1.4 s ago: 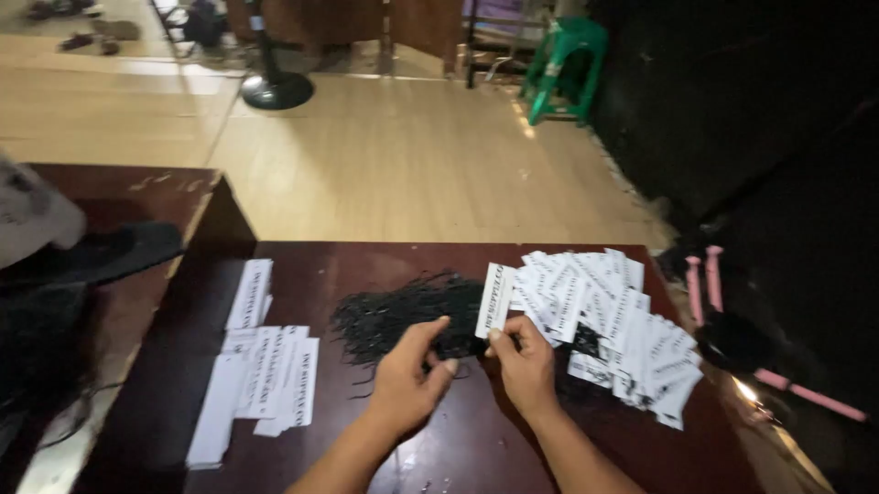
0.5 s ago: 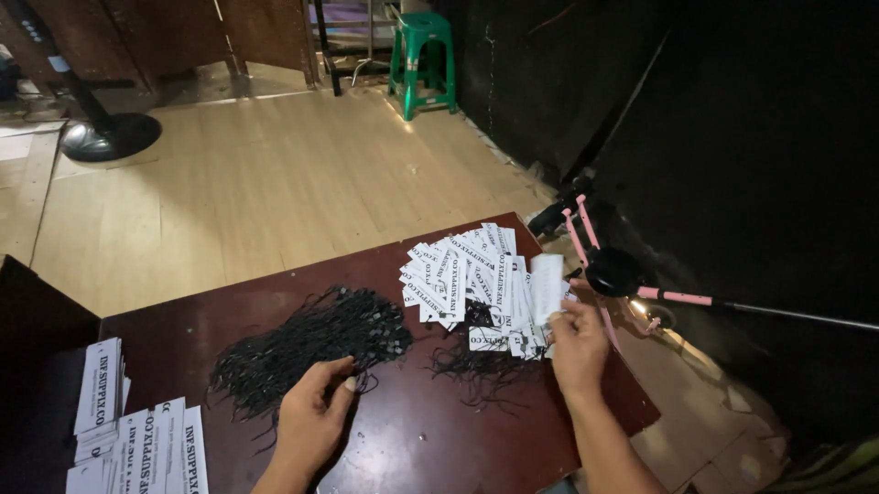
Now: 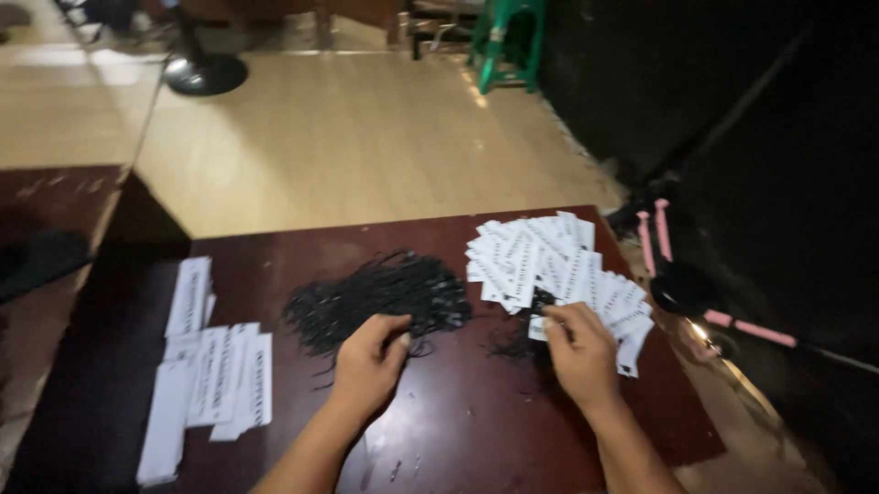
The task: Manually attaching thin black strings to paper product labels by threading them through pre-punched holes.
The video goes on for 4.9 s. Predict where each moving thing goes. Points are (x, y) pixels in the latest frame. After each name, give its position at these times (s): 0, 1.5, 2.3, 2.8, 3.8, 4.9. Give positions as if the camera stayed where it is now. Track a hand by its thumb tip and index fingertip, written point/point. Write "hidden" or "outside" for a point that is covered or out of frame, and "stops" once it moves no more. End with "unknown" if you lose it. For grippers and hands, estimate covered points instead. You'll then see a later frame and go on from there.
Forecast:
thin black tag string: hidden (422, 333) (417, 339) (416, 343) (428, 301) (420, 334)
left hand: (404, 339)/(408, 322) (403, 340)/(402, 333) (415, 348)/(414, 312) (422, 352)/(424, 327) (372, 314)/(375, 313) (419, 347)/(415, 314)
right hand: (550, 321)/(546, 312) (465, 322)/(468, 321) (428, 332)/(430, 332) (421, 339)/(424, 339) (483, 287)/(484, 288) (431, 333)/(431, 342)

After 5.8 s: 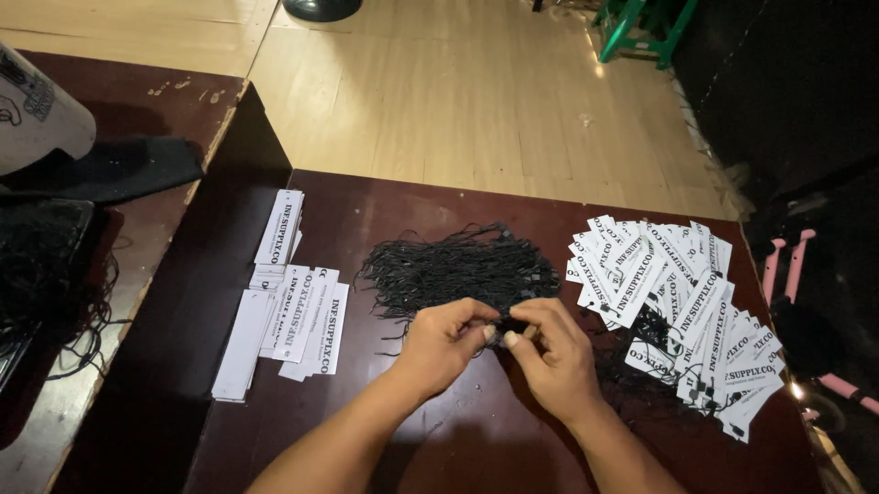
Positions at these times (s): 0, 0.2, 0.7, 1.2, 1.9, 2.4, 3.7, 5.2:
white printed paper label: hidden hidden hidden hidden hidden hidden (245, 313) (482, 328)
thin black tag string: (501, 327) (497, 327) (498, 322) (496, 326) (497, 333) (491, 332) (468, 351) (496, 344)
left hand: (488, 332)/(496, 320) (493, 339)/(497, 319) (491, 336)/(500, 311) (492, 337)/(503, 313) (492, 340)/(505, 321) (491, 337)/(502, 320) (274, 318)/(263, 333) (481, 302)/(487, 288)
right hand: (514, 333)/(512, 316) (501, 342)/(503, 313) (499, 345)/(492, 343) (499, 347)/(493, 341) (497, 345)/(493, 344) (498, 341)/(495, 341) (478, 350)/(477, 357) (490, 343)/(493, 348)

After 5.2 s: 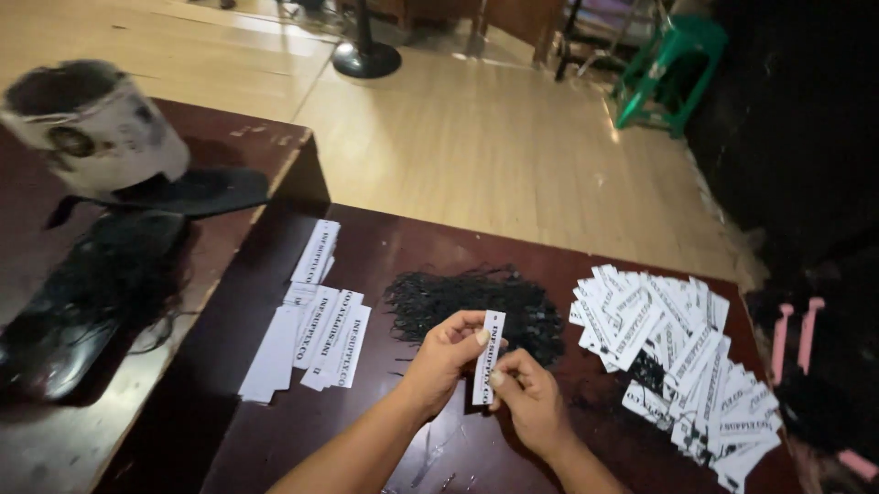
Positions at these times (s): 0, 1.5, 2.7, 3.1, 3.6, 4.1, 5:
white printed paper label: (488, 358) (507, 405) (476, 399) stops
thin black tag string: (500, 375) (507, 357) (499, 365) (500, 364) (497, 366) stops
left hand: (488, 333)/(495, 322) (498, 364)/(492, 365) (496, 360)/(492, 370) stops
right hand: (494, 373)/(496, 379) (506, 364)/(505, 374) (506, 364)/(507, 370) (506, 365)/(506, 372) (504, 366)/(505, 366) (497, 374)/(493, 351) (495, 373)/(499, 358)

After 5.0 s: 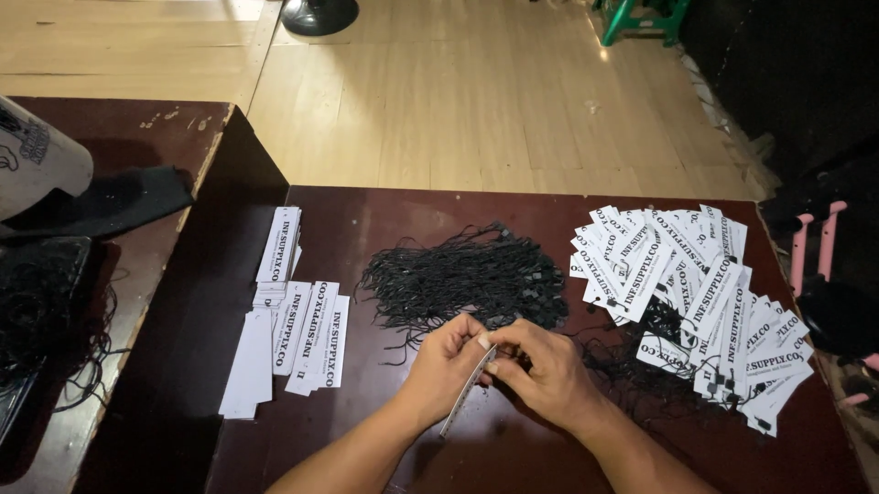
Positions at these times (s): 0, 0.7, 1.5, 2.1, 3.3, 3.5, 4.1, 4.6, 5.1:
white printed paper label: (467, 388) (480, 329) (499, 305) (507, 289) (601, 289) (681, 309) (718, 314) stops
thin black tag string: (492, 353) (479, 353) (489, 341) (493, 339) (601, 360) (654, 389) hidden hidden hidden
left hand: (490, 334)/(485, 349) (448, 301)/(449, 316) (474, 321)/(470, 329) (454, 313)/(445, 324) (486, 346)/(479, 353) (483, 343)/(480, 350) (486, 344)/(485, 350) (475, 332)/(475, 333) (473, 335)/(477, 332)
right hand: (489, 357)/(491, 340) (507, 340)/(518, 351) (518, 327)/(529, 337) (527, 318)/(529, 326) (611, 337)/(610, 346) (681, 366)/(687, 370) (748, 378)/(756, 362) (701, 361)/(731, 342) (504, 346)/(502, 347)

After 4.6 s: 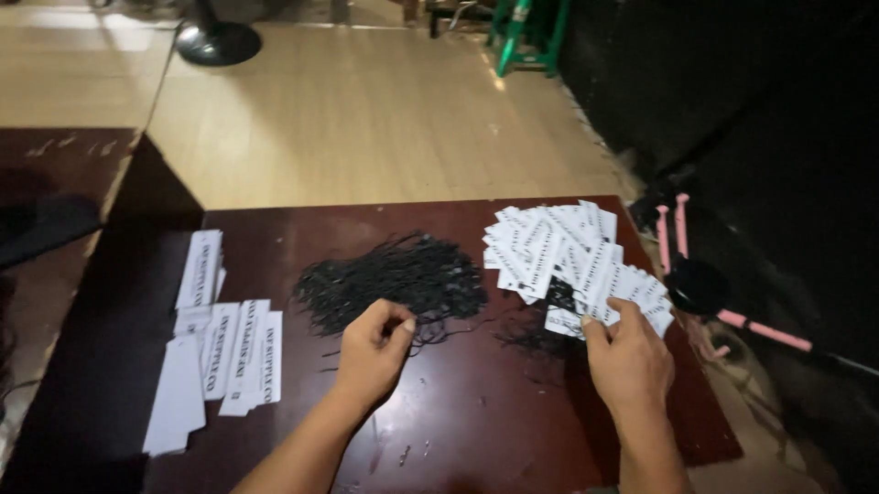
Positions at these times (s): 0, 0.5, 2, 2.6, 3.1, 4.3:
thin black tag string: hidden (422, 333) (418, 322) (411, 314) (400, 321) (429, 323)
left hand: (409, 325)/(409, 325) (407, 328)/(411, 325) (407, 321)/(408, 312) (408, 320)/(409, 314) (397, 323)/(394, 313) (416, 328)/(419, 325)
right hand: (592, 320)/(612, 303) (436, 333)/(434, 335) (436, 325)/(431, 330) (422, 317)/(410, 322) (413, 325)/(404, 323) (438, 320)/(440, 318)

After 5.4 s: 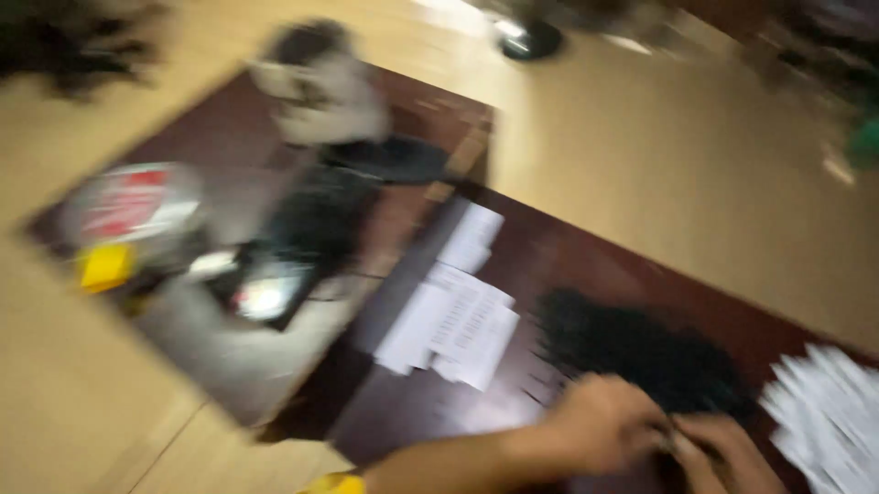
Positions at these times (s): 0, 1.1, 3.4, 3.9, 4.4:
thin black tag string: (668, 428) (660, 411) (655, 411) (656, 415) hidden
left hand: (663, 439)/(668, 429) (629, 391)/(628, 396) (660, 417)/(677, 400) (664, 417)/(680, 399) (651, 415)/(629, 416)
right hand: (683, 438)/(674, 422) (712, 425)/(679, 410) (675, 426)/(666, 401) unknown

